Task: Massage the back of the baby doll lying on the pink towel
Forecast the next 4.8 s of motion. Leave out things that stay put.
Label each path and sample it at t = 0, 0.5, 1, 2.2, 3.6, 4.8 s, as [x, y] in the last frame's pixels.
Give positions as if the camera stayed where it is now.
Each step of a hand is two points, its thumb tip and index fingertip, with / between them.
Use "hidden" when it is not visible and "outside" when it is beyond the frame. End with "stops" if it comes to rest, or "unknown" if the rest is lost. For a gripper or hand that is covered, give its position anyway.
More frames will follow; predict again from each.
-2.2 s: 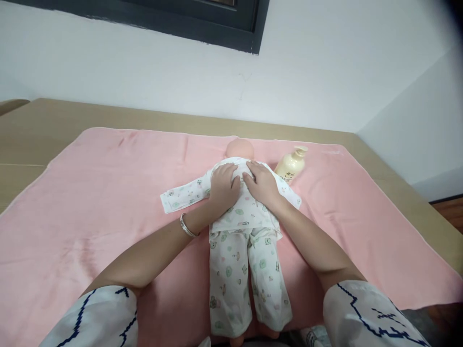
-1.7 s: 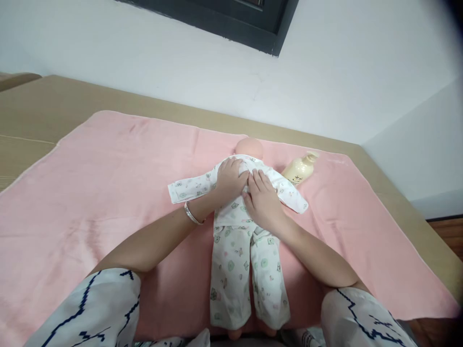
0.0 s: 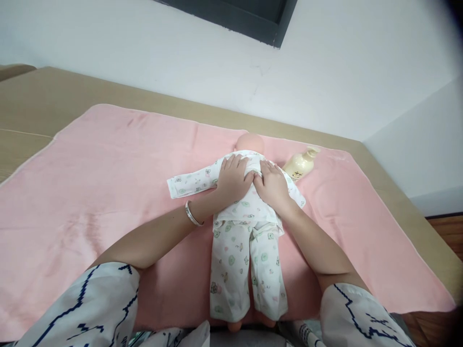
left hand: [249, 172]/[248, 160] [246, 164]/[246, 156] [251, 176]/[253, 162] [250, 175]/[248, 161] [245, 170]/[238, 156] [249, 176]/[245, 162]

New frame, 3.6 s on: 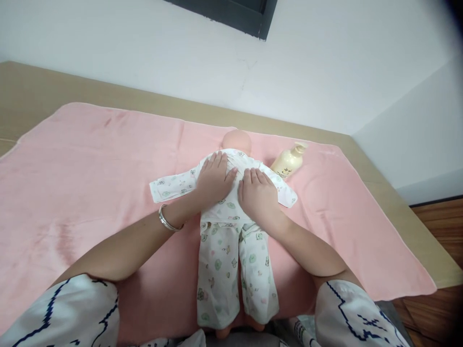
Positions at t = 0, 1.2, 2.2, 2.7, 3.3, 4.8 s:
left hand: [232, 169]/[225, 156] [237, 176]/[232, 161] [236, 177]/[232, 162] [234, 173]/[233, 160] [235, 173]/[232, 161] [236, 175]/[237, 161]
right hand: [242, 180]/[245, 169] [243, 173]/[242, 158] [242, 172]/[242, 158] [241, 180]/[245, 164] [242, 178]/[244, 167] [246, 178]/[241, 176]

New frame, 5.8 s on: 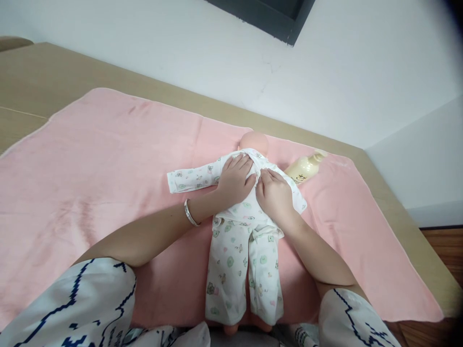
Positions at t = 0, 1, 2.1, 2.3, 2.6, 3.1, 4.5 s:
left hand: [253, 174]/[254, 161] [249, 169]/[243, 156] [252, 180]/[249, 166] [249, 171]/[248, 158] [247, 167]/[247, 156] [244, 167]/[247, 158] [317, 160]/[312, 148]
right hand: [262, 180]/[257, 171] [257, 182]/[261, 169] [259, 171]/[258, 158] [258, 175]/[258, 161] [261, 173]/[256, 161] [263, 175]/[256, 163] [351, 155]/[358, 134]

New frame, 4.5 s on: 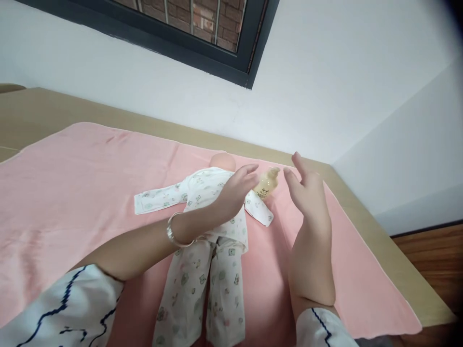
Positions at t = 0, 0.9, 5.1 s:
left hand: [256, 176]/[258, 167] [213, 164]/[221, 161] [199, 161]/[214, 153]
right hand: [285, 170]/[292, 154] [265, 172]/[267, 172] [190, 202]/[196, 168]

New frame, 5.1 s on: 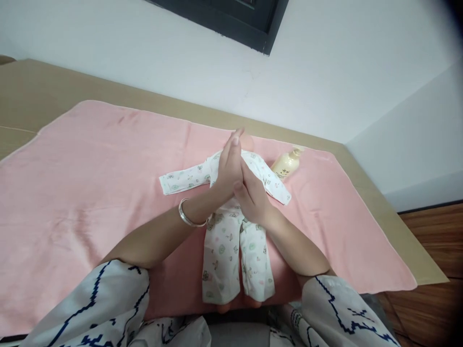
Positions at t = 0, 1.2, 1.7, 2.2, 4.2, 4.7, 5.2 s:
left hand: [233, 138]/[243, 129] [220, 142]/[231, 147] [228, 149]/[235, 152] [238, 163]/[244, 155] unknown
right hand: [234, 180]/[229, 146] [228, 180]/[223, 167] [231, 182]/[230, 168] [246, 161]/[249, 153] [248, 166]/[247, 156] [246, 171]/[247, 171] [246, 166]/[247, 158]

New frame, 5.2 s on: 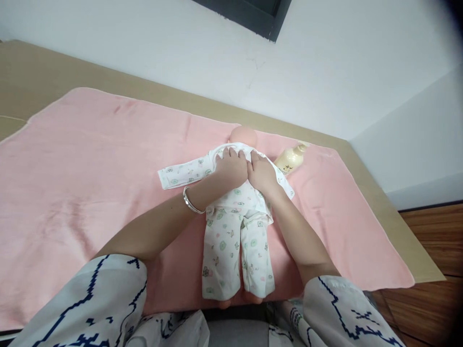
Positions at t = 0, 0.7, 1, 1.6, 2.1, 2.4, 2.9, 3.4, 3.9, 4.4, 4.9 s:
left hand: [244, 164]/[239, 151] [242, 166]/[240, 152] [241, 164]/[240, 151] [242, 169]/[241, 161] [239, 175]/[235, 160] [239, 161]/[232, 160] [239, 164]/[236, 158] [243, 172]/[243, 161] [237, 164]/[237, 154] [237, 165]/[239, 152] [238, 165]/[237, 156]
right hand: [248, 161]/[250, 152] [247, 163]/[251, 151] [248, 165]/[248, 152] [251, 169]/[248, 156] [249, 165]/[247, 154] [248, 172]/[245, 163] [248, 171]/[245, 165] [249, 165]/[248, 154] [245, 167]/[248, 156] [244, 168]/[249, 151] [245, 171]/[250, 158]

